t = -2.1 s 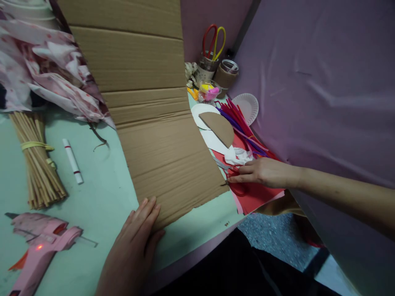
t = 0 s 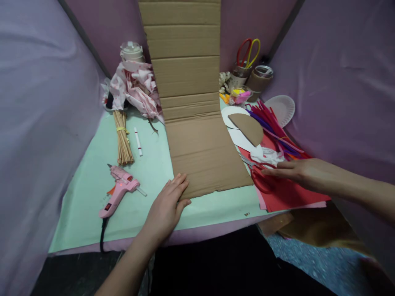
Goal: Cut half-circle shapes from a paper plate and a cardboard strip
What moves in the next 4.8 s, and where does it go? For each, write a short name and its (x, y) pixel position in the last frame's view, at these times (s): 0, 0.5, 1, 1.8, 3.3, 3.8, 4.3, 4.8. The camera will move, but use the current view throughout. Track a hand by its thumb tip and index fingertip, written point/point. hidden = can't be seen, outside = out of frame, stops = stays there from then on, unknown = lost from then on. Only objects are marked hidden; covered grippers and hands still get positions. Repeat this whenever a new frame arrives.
large creased cardboard sheet: (190, 105) (190, 105) (190, 105) (202, 106) (201, 115) (203, 119) (202, 120) (209, 118)
left hand: (188, 197)/(190, 180) (190, 197)/(190, 179) (190, 197)/(190, 181) (191, 187)/(190, 175) (213, 189)/(213, 181) (214, 189)/(220, 186) (214, 190)/(220, 187) (215, 194)/(218, 187)
right hand: (284, 169)/(263, 170) (279, 158)/(269, 145) (242, 189)/(239, 169) (268, 190)/(261, 182) (244, 224)/(237, 209) (250, 227)/(241, 203) (222, 239)/(217, 221) (233, 253)/(228, 219)

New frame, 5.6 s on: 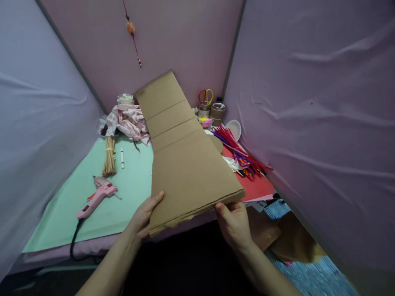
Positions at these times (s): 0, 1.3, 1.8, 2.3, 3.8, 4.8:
large creased cardboard sheet: (178, 138) (137, 145) (113, 153) (130, 148) (145, 119) (143, 119)
red-handled scissors: hidden (218, 184) (208, 231) (186, 231) (165, 188) (167, 187)
left hand: (166, 194)/(171, 188) (78, 195)/(95, 180) (35, 205)/(65, 190) (69, 198)/(87, 184) (93, 148)/(103, 146) (96, 148)/(105, 147)
right hand: (215, 203)/(216, 192) (220, 192)/(224, 190) (220, 264)/(201, 234) (195, 262)/(186, 233) (170, 190)/(170, 193) (164, 193)/(172, 192)

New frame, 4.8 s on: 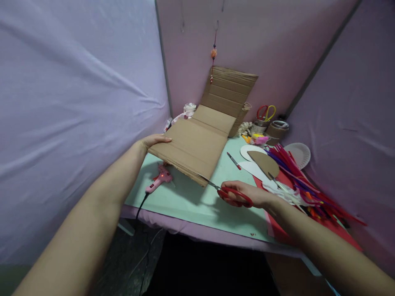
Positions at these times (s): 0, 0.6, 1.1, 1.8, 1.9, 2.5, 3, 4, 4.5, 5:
large creased cardboard sheet: (210, 125) (211, 125) (211, 126) (212, 126) (214, 126) (217, 127) (217, 127) (218, 129) (232, 131) (224, 115)
red-handled scissors: (225, 192) (223, 194) (223, 194) (223, 195) (223, 195) (222, 197) (222, 198) (240, 203) (290, 236) (326, 237)
left hand: (173, 141)/(175, 142) (172, 143)/(175, 144) (173, 145)/(175, 145) (176, 148)/(177, 149) (177, 149)/(178, 150) (179, 151)/(180, 152) (182, 153)/(183, 153) (190, 150)/(192, 153) (197, 155)/(200, 148) (212, 182)/(204, 166)
right hand: (225, 195)/(226, 198) (220, 197)/(225, 198) (217, 197)/(224, 198) (214, 198)/(223, 199) (212, 197)/(222, 200) (209, 198)/(224, 203) (210, 200)/(222, 203) (233, 210)/(226, 202) (288, 243)/(290, 237) (328, 237)/(313, 234)

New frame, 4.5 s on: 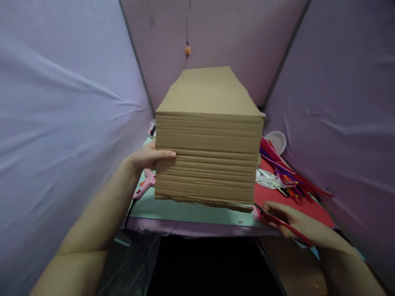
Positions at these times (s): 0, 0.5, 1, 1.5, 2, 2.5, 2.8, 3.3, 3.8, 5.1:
large creased cardboard sheet: (209, 127) (198, 113) (193, 105) (165, 87) (174, 86) (182, 93) (184, 93) (184, 100) (184, 100) (181, 103)
red-handled scissors: (272, 219) (301, 214) (288, 217) (259, 210) (250, 198) (265, 193) stops
left hand: (176, 155)/(180, 148) (193, 180)/(186, 165) (228, 157)/(221, 150) (233, 145)/(229, 144) (230, 139)/(226, 137) (235, 139)/(230, 136) (238, 141)/(235, 138) (239, 142)/(236, 141) (239, 146)/(237, 145) (238, 150)/(236, 151)
right hand: (270, 225)/(272, 220) (302, 214)/(291, 214) (299, 220)/(270, 216) (260, 204)/(244, 213) (253, 188)/(238, 194) (266, 182)/(253, 189) (267, 182)/(255, 190) (261, 182)/(254, 192) (265, 179)/(256, 188) (267, 175)/(256, 183)

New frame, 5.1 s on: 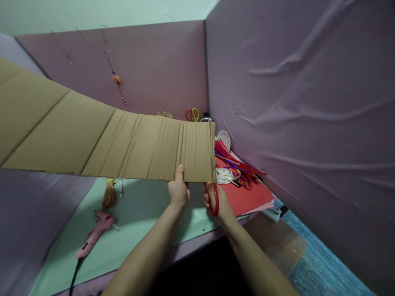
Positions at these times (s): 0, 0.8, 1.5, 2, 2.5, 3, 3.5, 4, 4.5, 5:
large creased cardboard sheet: (102, 140) (103, 146) (105, 149) (104, 154) (98, 158) (98, 159) (100, 161) (101, 161) (105, 163) (109, 161)
red-handled scissors: (212, 196) (214, 192) (216, 191) (215, 188) (212, 187) (212, 187) (213, 184) (213, 181) (213, 179) (214, 176)
left hand: (180, 165)/(181, 165) (182, 169)/(185, 172) (183, 172)/(186, 175) (181, 176)/(184, 177) (179, 179)/(182, 180) (178, 180)/(181, 179) (179, 182)/(182, 182) stops
right hand: (208, 180)/(206, 189) (209, 176)/(208, 187) (212, 173)/(208, 184) (211, 172)/(205, 185) (207, 170)/(198, 180) (207, 170)/(196, 176) (206, 167)/(196, 171) (207, 165)/(197, 168) (207, 163)/(198, 168) (209, 160)/(199, 164)

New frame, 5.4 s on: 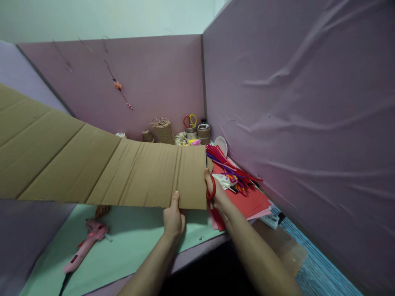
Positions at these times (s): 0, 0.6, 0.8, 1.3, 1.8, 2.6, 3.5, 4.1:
large creased cardboard sheet: (105, 169) (105, 169) (105, 169) (105, 170) (107, 164) (72, 140) (94, 152) (111, 158)
red-handled scissors: (210, 183) (211, 181) (211, 181) (211, 174) (216, 171) (211, 182) hidden hidden
left hand: (177, 192)/(180, 191) (177, 194)/(179, 192) (177, 194)/(179, 191) (177, 196)/(180, 194) (174, 195)/(174, 193) (152, 200)/(153, 196) (145, 205)/(148, 197) (148, 205)/(149, 197)
right hand: (205, 167)/(195, 172) (206, 164)/(194, 168) (206, 165)/(195, 169) (207, 160)/(196, 166) (211, 161)/(208, 175) (206, 190)/(211, 189) unknown

